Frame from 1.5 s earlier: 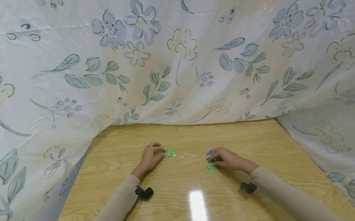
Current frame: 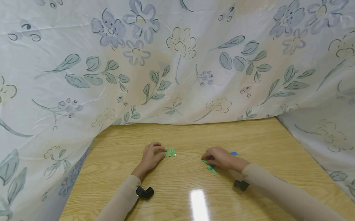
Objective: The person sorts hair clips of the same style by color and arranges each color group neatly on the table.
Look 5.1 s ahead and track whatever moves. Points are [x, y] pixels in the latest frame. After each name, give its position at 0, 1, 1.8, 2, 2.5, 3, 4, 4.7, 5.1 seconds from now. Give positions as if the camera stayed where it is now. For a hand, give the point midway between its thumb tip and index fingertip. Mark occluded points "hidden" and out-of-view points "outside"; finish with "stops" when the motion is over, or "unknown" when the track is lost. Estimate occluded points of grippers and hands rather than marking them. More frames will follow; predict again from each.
green snap hair clip: [205, 161] [197, 156] [189, 154] [186, 154] [181, 153] [178, 151] stops
right hand: [205, 162] [198, 157] [189, 156] [187, 155] [181, 154] [178, 152] stops

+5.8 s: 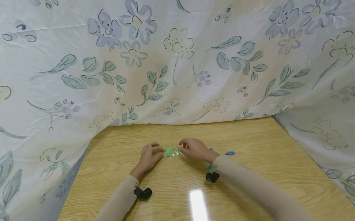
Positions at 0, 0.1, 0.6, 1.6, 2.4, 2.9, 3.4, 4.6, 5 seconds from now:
green snap hair clip: [209, 168] [209, 168] [209, 168] [209, 168] [209, 168] [211, 170] [212, 170] [202, 164] [198, 161]
right hand: [180, 148] [180, 148] [185, 149] [203, 146] [208, 159] [211, 174] [212, 174] [202, 167] [197, 164]

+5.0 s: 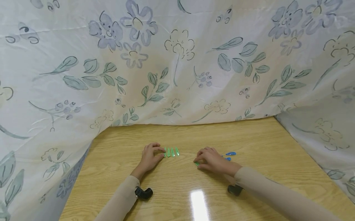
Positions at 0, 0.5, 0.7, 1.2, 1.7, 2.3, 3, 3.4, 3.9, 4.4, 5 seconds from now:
green snap hair clip: [197, 163] [193, 161] [192, 159] [187, 155] [181, 151] stops
right hand: [197, 167] [193, 164] [191, 162] [186, 157] [181, 153] [180, 151] [181, 152] [183, 150] [185, 150] [192, 150] [204, 149]

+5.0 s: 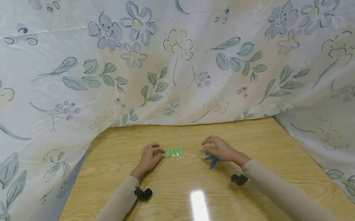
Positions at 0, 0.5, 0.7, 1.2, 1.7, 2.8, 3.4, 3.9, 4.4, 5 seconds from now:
green snap hair clip: [214, 154] [214, 154] [214, 154] [214, 154] [217, 151] [216, 147] [213, 146] [210, 145] [205, 143] [198, 145]
right hand: [203, 148] [211, 149] [214, 152] [215, 154] [218, 152] [217, 147] [214, 147] [211, 145] [206, 143] [199, 145]

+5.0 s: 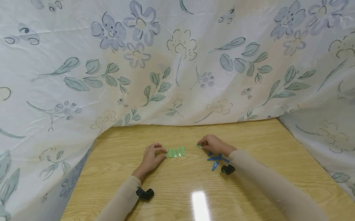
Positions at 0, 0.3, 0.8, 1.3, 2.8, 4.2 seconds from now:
green snap hair clip: [200, 146] [197, 148] [191, 151] [188, 150] stops
left hand: [167, 155] [167, 155] [167, 155] [167, 154] [167, 154] [174, 152]
right hand: [201, 147] [198, 149] [192, 152] [188, 153] [187, 152] [199, 150]

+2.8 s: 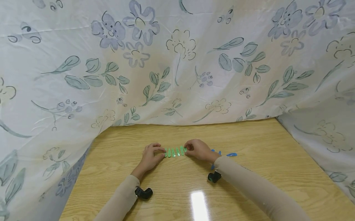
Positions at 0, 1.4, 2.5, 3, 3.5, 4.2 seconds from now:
left hand: [166, 154] [173, 151] [206, 165] [216, 166] [217, 167] [213, 170]
right hand: [186, 152] [198, 149] [214, 149] stops

